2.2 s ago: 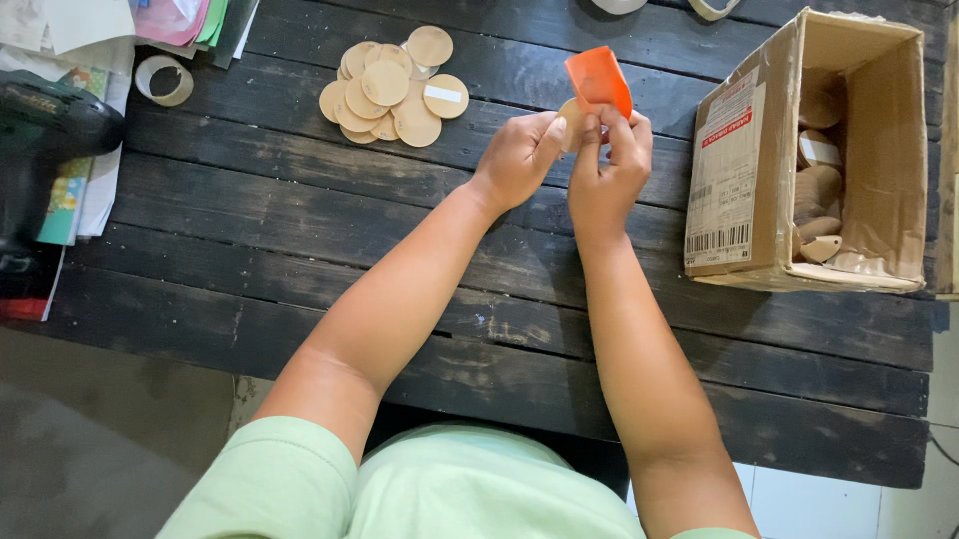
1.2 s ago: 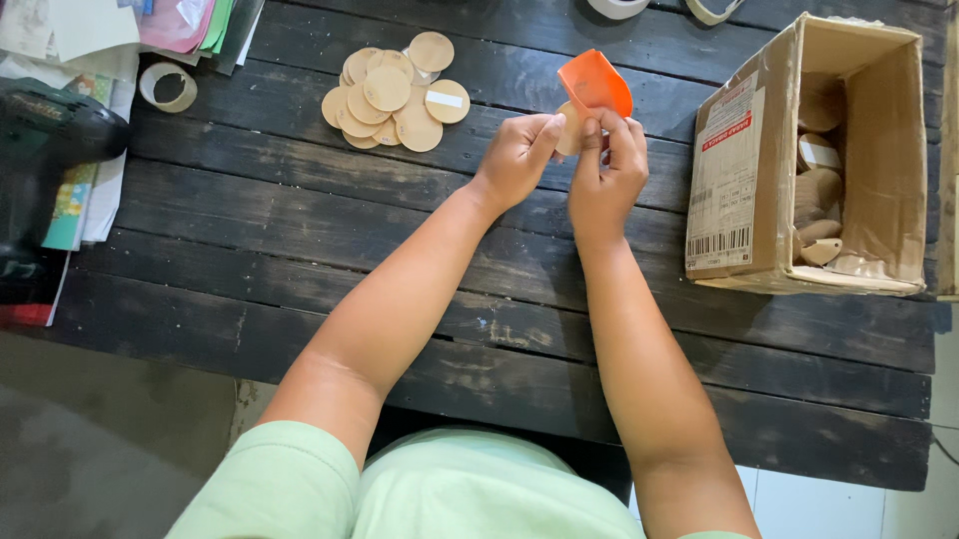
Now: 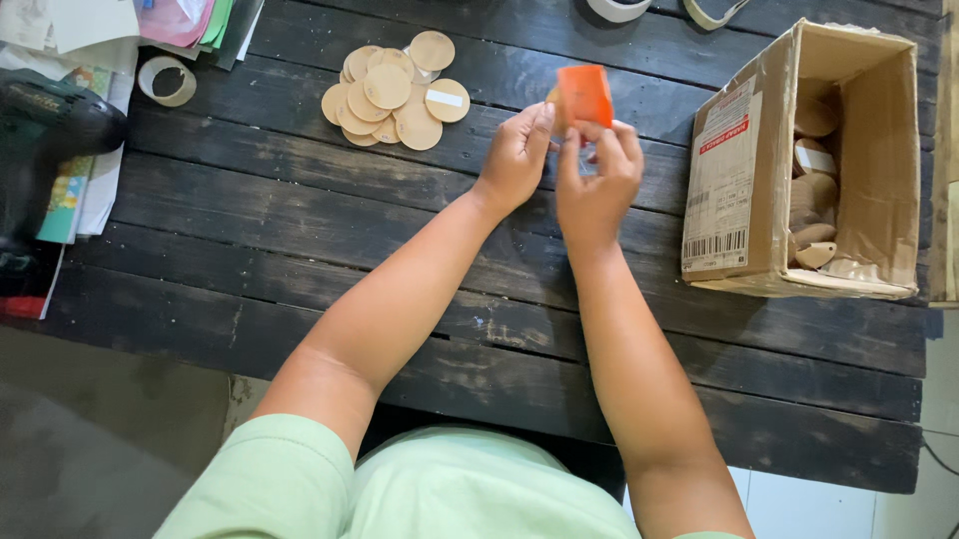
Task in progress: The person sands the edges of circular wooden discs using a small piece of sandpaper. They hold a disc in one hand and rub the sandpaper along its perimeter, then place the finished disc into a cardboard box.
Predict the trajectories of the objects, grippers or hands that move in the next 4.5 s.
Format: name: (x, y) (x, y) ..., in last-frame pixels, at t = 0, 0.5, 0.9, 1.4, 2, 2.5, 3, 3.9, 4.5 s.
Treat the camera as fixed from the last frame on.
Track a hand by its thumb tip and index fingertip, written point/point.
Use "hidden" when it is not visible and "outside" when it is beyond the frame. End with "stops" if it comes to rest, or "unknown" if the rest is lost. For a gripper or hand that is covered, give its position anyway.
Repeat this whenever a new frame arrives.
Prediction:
orange sandpaper: (584, 96) (583, 101) (580, 99) (586, 97) (613, 95) (626, 94) (609, 95) (619, 95) (583, 100)
round wooden disc: (553, 105) (552, 101) (552, 100) (557, 101) (576, 112) (580, 117) (572, 111) (577, 114) (554, 104)
left hand: (549, 108)/(568, 131) (549, 111)/(571, 131) (549, 112)/(573, 123) (551, 112)/(572, 112) (564, 118)/(582, 117) (568, 117)/(591, 116) (563, 116)/(584, 122) (565, 119)/(588, 122) (550, 116)/(570, 113)
right hand: (578, 132)/(572, 130) (565, 135)/(564, 130) (564, 133)/(561, 128) (567, 134)/(567, 125) (587, 122)/(587, 118) (598, 121)/(601, 117) (582, 125)/(585, 120) (592, 126)/(593, 121) (567, 135)/(562, 138)

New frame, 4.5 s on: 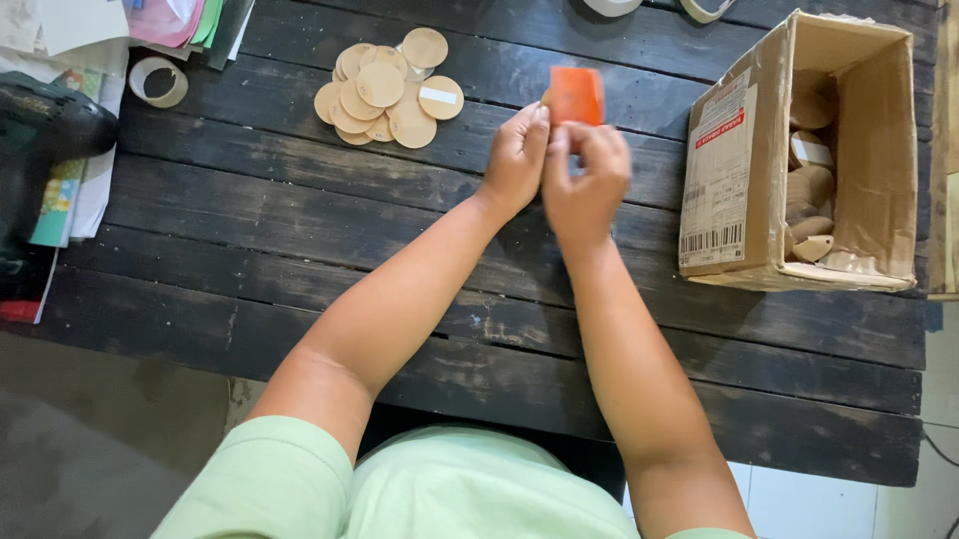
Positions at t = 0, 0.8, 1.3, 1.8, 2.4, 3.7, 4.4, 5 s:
orange sandpaper: (575, 96) (598, 89) (606, 87) (607, 85) (614, 84) (595, 86) (597, 81) (614, 78)
round wooden disc: (547, 100) (558, 100) (564, 103) (564, 105) (568, 108) (566, 110) (569, 116) (579, 123)
left hand: (543, 113)/(563, 109) (539, 108)/(561, 121) (546, 112)/(566, 123) (545, 113)/(566, 125) (550, 112)/(575, 119) (555, 117)/(577, 109) (567, 119)/(588, 125) (569, 126)/(592, 126)
right hand: (560, 131)/(555, 134) (587, 125)/(578, 122) (591, 123)/(584, 118) (592, 122)/(588, 117) (597, 122)/(592, 115) (583, 118)/(578, 119) (580, 114)/(579, 117) (596, 114)/(599, 111)

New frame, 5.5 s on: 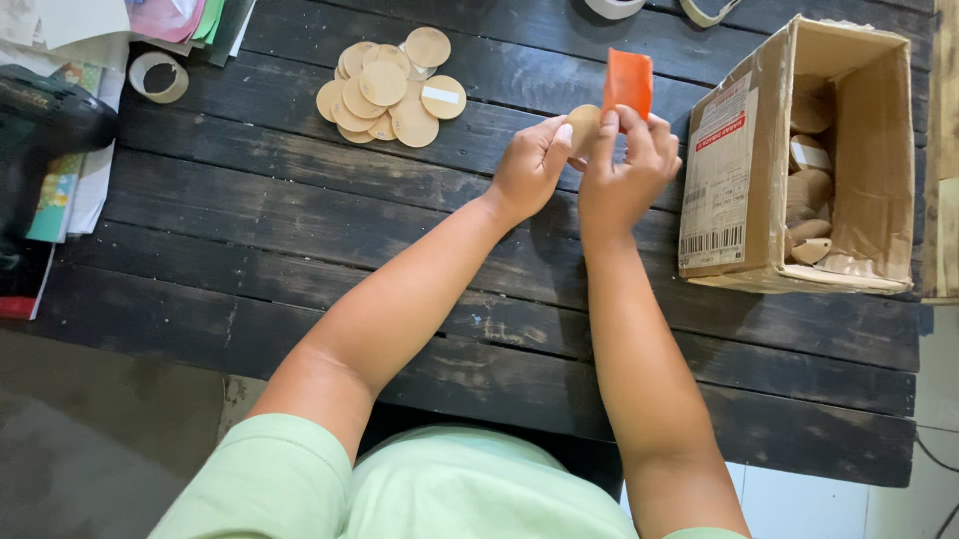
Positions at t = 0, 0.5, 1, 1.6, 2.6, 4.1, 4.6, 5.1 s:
orange sandpaper: (628, 82) (608, 88) (602, 91) (597, 95) (609, 90) (613, 85) (605, 85) (598, 83)
round wooden disc: (584, 129) (571, 116) (562, 104) (556, 100) (565, 108) stops
left hand: (568, 128)/(592, 134) (559, 120)/(577, 105) (545, 110)/(558, 131) (538, 106)/(553, 130) (547, 113)/(569, 124) (559, 116)/(577, 110) (558, 118)/(582, 118) (561, 120)/(584, 119)
right hand: (612, 115)/(611, 113) (594, 119)/(593, 120) (589, 129)/(586, 121) (581, 129)/(574, 126) (592, 127)/(590, 121) (594, 121)/(597, 117) (592, 118)/(588, 118) (586, 118)/(584, 118)

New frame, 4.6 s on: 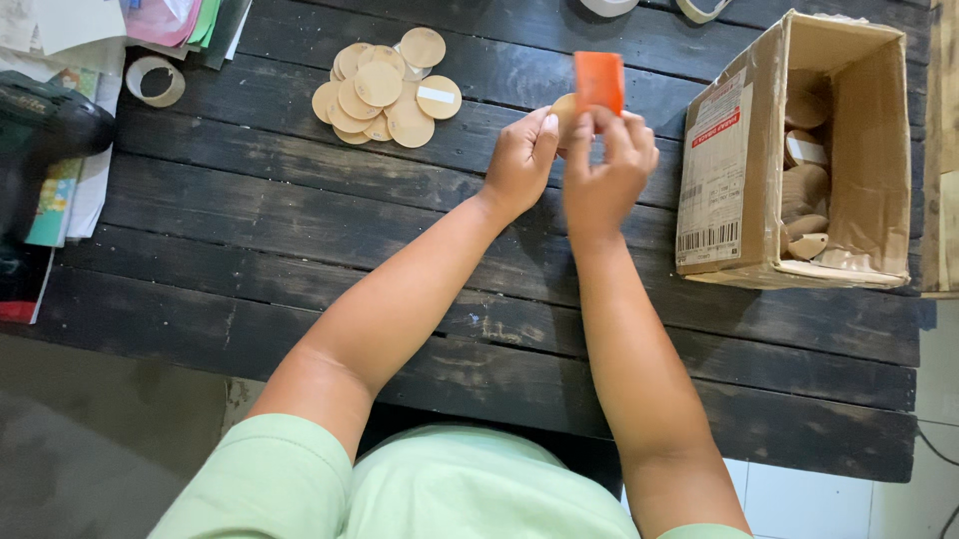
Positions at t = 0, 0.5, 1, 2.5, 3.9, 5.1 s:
orange sandpaper: (599, 82) (593, 80) (590, 78) (566, 94) (572, 90) (582, 86)
round wooden disc: (565, 112) (564, 111) (565, 115) (539, 99) (547, 106) (557, 112)
left hand: (553, 116)/(577, 116) (556, 118)/(579, 116) (561, 122)/(580, 114) (535, 108)/(555, 124) (545, 114)/(563, 101) (554, 119)/(576, 115)
right hand: (587, 116)/(583, 116) (580, 115)/(579, 115) (579, 112)/(579, 111) (559, 128)/(553, 120) (560, 128)/(555, 122) (571, 120)/(569, 115)

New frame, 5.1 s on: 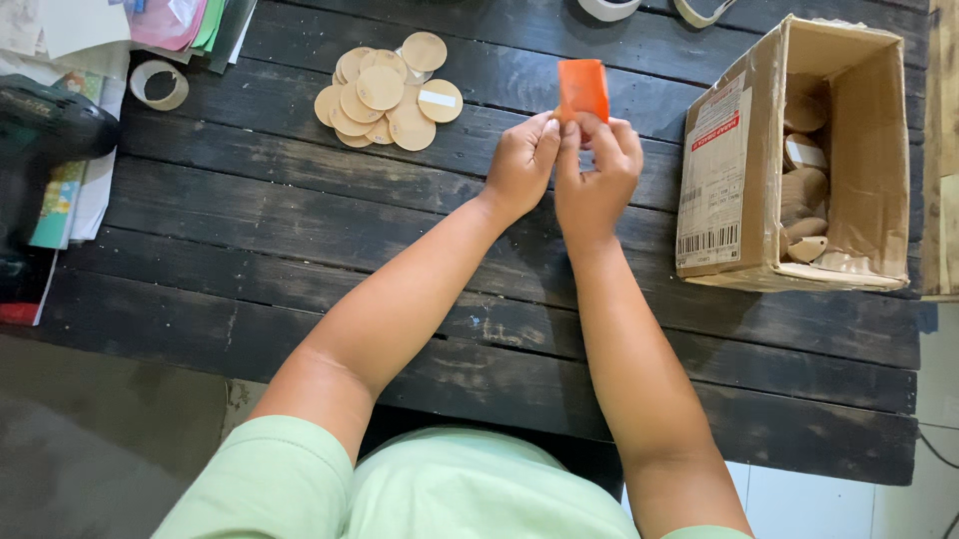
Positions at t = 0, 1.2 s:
orange sandpaper: (583, 90) (609, 87)
round wooden disc: (557, 115) (575, 132)
right hand: (572, 123)/(569, 119) (605, 119)/(603, 113)

